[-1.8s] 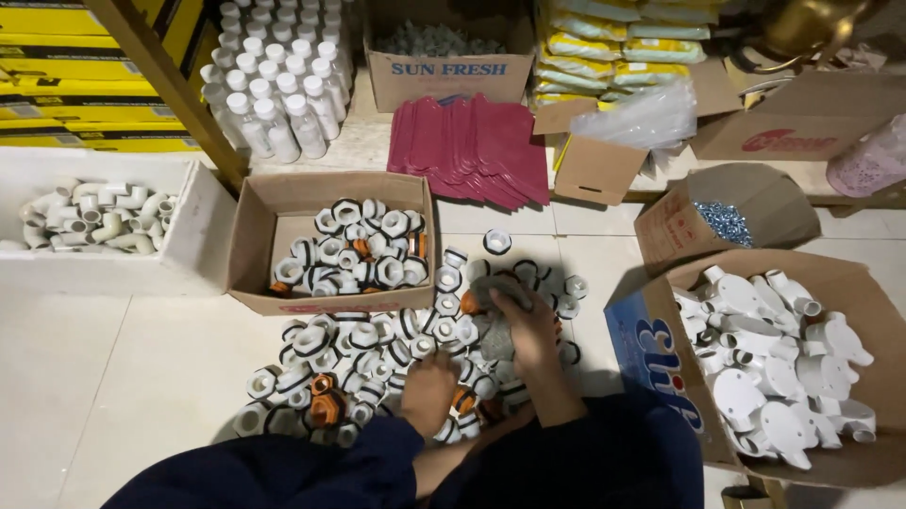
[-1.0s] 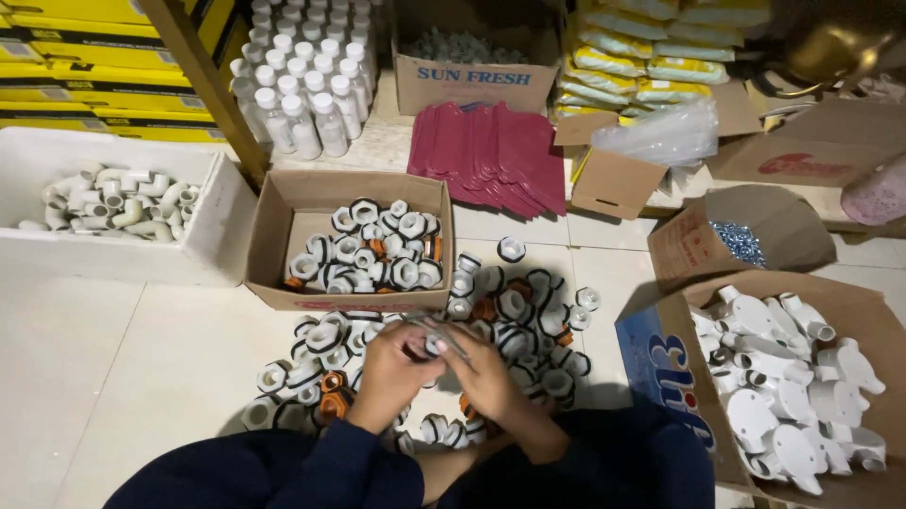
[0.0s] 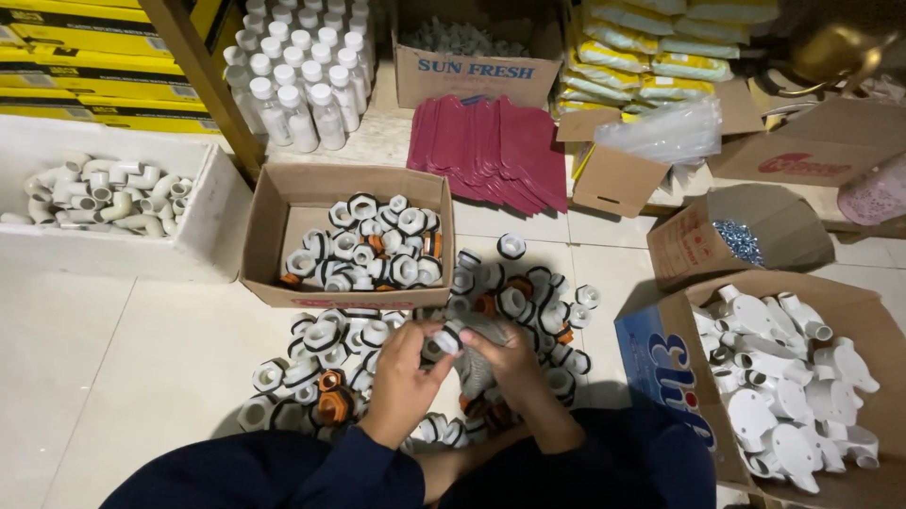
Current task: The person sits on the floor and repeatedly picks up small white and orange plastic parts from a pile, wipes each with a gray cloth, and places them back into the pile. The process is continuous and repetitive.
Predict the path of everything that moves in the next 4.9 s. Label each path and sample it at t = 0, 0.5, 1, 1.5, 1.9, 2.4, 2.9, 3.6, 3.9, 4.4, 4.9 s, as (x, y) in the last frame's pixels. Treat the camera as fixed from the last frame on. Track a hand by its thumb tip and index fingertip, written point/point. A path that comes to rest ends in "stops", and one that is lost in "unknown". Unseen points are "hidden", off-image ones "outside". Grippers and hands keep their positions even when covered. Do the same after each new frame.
gray cloth: (476, 359) (497, 341) (501, 342) (493, 345) (418, 334) (460, 339) (450, 338) (468, 357) (486, 353) (485, 350) (436, 331)
white fitting with black ring: (446, 341) (415, 295) hidden hidden hidden hidden hidden hidden hidden hidden hidden
white fitting with black ring: hidden hidden hidden (442, 372) (418, 359) (447, 351) (436, 354) (439, 316) hidden hidden hidden
small white fitting with black ring: hidden hidden hidden hidden (455, 433) (455, 433) (455, 433) (455, 433) (455, 433) (444, 393) (433, 353)
left hand: (455, 353)/(439, 333) (389, 289)/(424, 295) (424, 438)/(428, 408) (445, 368)/(447, 379) (415, 342)/(422, 351) (461, 362)/(456, 342) (452, 360)/(442, 342) (433, 324)/(431, 318) (417, 318)/(405, 300) (458, 417)/(455, 415) (425, 338)/(438, 349)
right hand: (463, 334)/(459, 324) (498, 289)/(500, 301) (498, 351)/(510, 298) (492, 303)/(486, 302) (436, 362)/(414, 338) (455, 343)/(442, 326) (449, 353)/(447, 338) (472, 308)/(468, 318) (480, 309)/(481, 314) (485, 315)/(475, 307) (441, 355)/(428, 324)

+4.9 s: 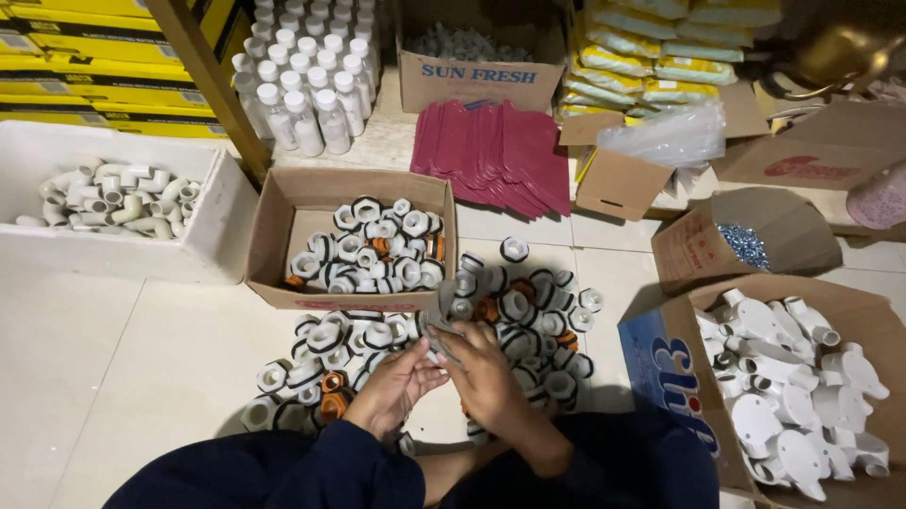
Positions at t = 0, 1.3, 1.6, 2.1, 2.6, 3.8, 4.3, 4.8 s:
gray cloth: (439, 332) (473, 369) (492, 361) (492, 355) (477, 358) (474, 355) (466, 352) (470, 345)
small white fitting with black ring: (435, 353) (449, 343) (386, 287) (285, 265) stops
white fitting with black ring: hidden hidden (430, 375) (440, 364) (449, 353) (452, 340) (412, 359) (385, 315)
left hand: (428, 339)/(441, 351) (465, 357)/(460, 331) (401, 305)/(375, 280) (422, 381)/(424, 377) (442, 353)/(447, 352) (439, 336)/(446, 321) (410, 335)/(425, 353) (366, 303)/(394, 307)
right hand: (443, 356)/(431, 325) (463, 343)/(459, 333) (477, 303)/(498, 316) (488, 316)/(496, 339) (474, 322)/(467, 321) (459, 345)/(469, 338) (460, 343)/(457, 337) (455, 343)/(455, 333)

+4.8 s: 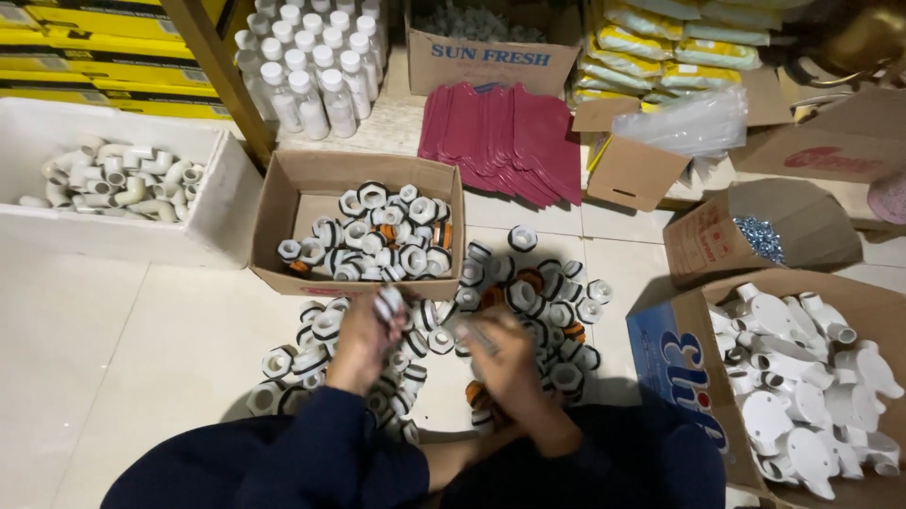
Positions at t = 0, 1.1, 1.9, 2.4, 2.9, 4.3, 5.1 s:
gray cloth: (476, 336) (426, 307) (474, 327) (456, 350) (488, 384) (507, 357) (468, 349)
large white fitting with black ring: hidden (422, 344) (435, 308) (414, 359) (448, 322) hidden hidden
left hand: (371, 292)/(399, 296) (447, 356)/(442, 341) (452, 329)/(417, 303) (388, 330)/(444, 323) (460, 347)/(433, 309) (444, 360)/(441, 351) (409, 343)/(427, 342)
right hand: (461, 334)/(460, 324) (439, 352)/(421, 327) (492, 309)/(491, 283) (416, 390)/(447, 330) (494, 319)/(472, 334) (512, 323)/(505, 316) (452, 368)/(457, 328)

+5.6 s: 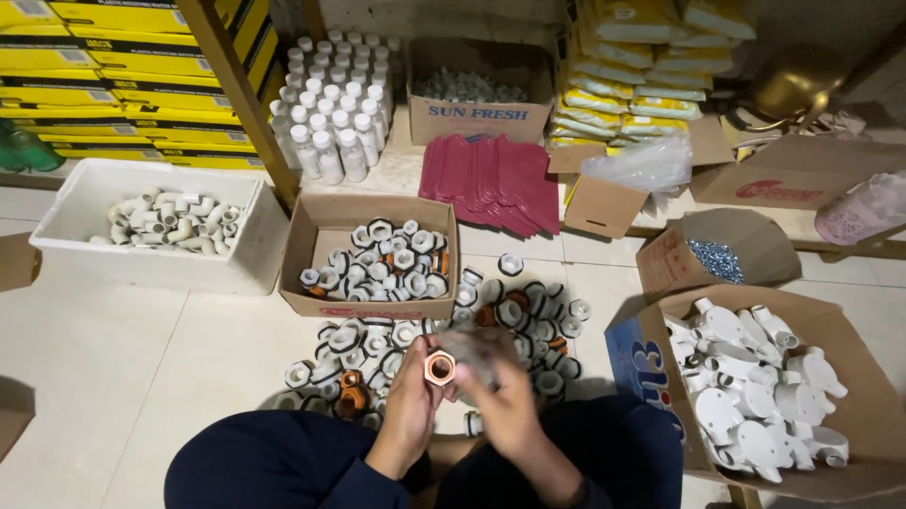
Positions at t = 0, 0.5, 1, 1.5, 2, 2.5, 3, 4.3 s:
gray cloth: (470, 353) (489, 348) (497, 376) (499, 383) (458, 354) (477, 371) (468, 356) (497, 390)
orange fitting: (440, 368) (413, 317) (426, 266) stops
white fitting with black ring: (474, 423) (474, 423) (474, 423) (473, 422) (447, 374) (469, 357) hidden hidden
left hand: (418, 343)/(440, 356) (392, 292)/(409, 321) (450, 348)/(443, 356) (466, 419)/(457, 419) (449, 373)/(452, 370) (455, 361)/(460, 355) (434, 351)/(452, 364) (424, 362)/(424, 353)
right hand: (455, 367)/(448, 336) (465, 362)/(475, 357) (493, 337)/(500, 345) (493, 346)/(490, 351) (465, 360)/(460, 352) (490, 330)/(469, 335) (451, 380)/(456, 357) (495, 360)/(496, 357)

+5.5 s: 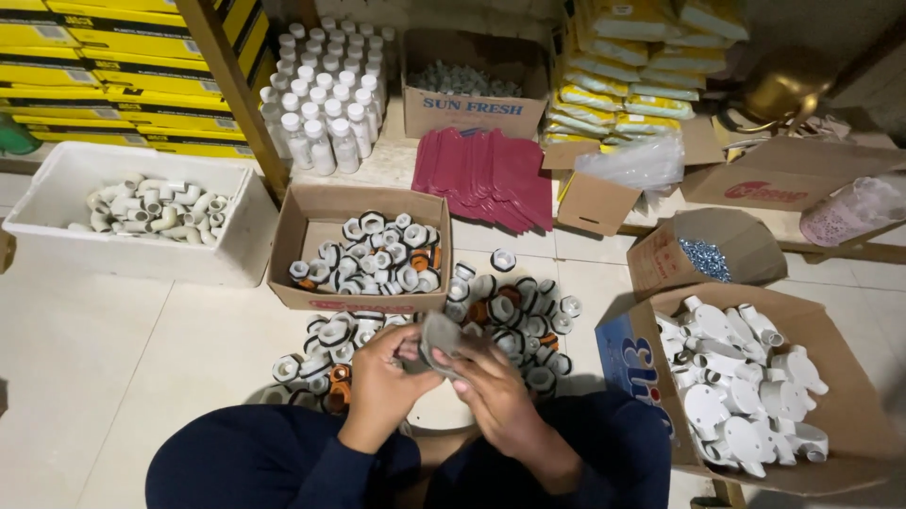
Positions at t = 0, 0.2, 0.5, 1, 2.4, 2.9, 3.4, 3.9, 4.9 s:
gray cloth: (442, 344) (476, 322) (472, 402) (491, 375) (478, 364) (478, 360) (434, 344) (469, 350) (490, 368)
large white hex fitting: (422, 349) (456, 363) (465, 363) (446, 349) (316, 230) hidden hidden hidden hidden
white fitting with black ring: hidden hidden hidden hidden hidden (428, 385) (441, 372) (458, 355) (398, 308)
left hand: (443, 369)/(433, 328) (473, 390)/(457, 340) (483, 385)/(466, 341) (419, 331)/(455, 360) (397, 393)/(392, 396) (417, 361)/(431, 383) (431, 346)/(442, 371) (438, 349)/(458, 345) (369, 284)/(407, 309)
right hand: (455, 381)/(436, 353) (486, 356)/(474, 332) (499, 362)/(471, 367) (477, 364)/(484, 364) (472, 356)/(472, 350) (498, 336)/(491, 333) (434, 372)/(426, 338) (481, 331)/(473, 324) (503, 353)/(513, 336)

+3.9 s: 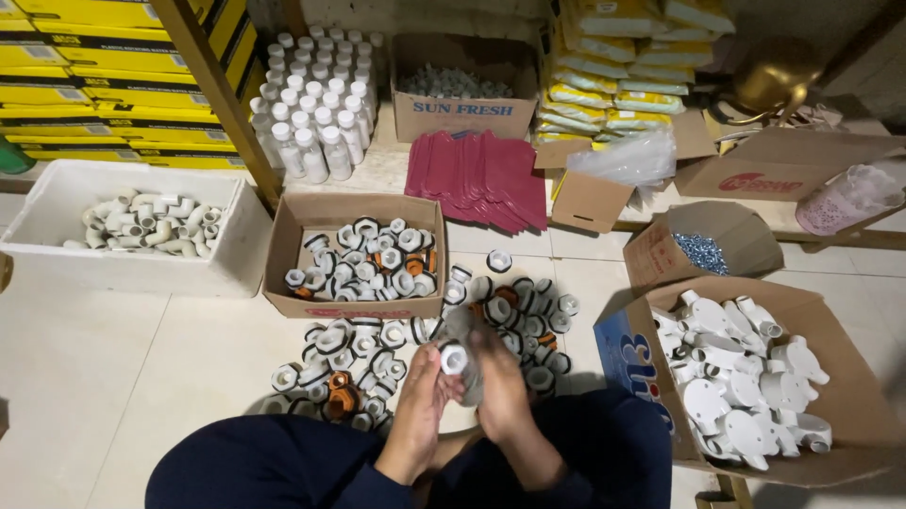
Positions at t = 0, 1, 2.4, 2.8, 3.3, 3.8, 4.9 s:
gray cloth: (464, 353) (488, 370) (455, 366) (461, 407) (486, 384) (484, 391) (477, 394)
white fitting with black ring: (453, 359) (393, 313) hidden hidden hidden hidden hidden
white hex fitting with black ring: hidden hidden (446, 368) (452, 362) (424, 362) hidden hidden
left hand: (433, 354)/(453, 349) (363, 291)/(402, 315) (458, 380)/(447, 350) (468, 374)/(456, 338) (408, 349)/(442, 353) (366, 281)/(385, 295) (420, 395)/(408, 386)
right hand: (476, 335)/(468, 328) (500, 355)/(510, 338) (457, 347)/(444, 347) (468, 353)/(455, 339) (493, 342)/(488, 350) (485, 349)/(483, 352) (478, 354)/(474, 355)

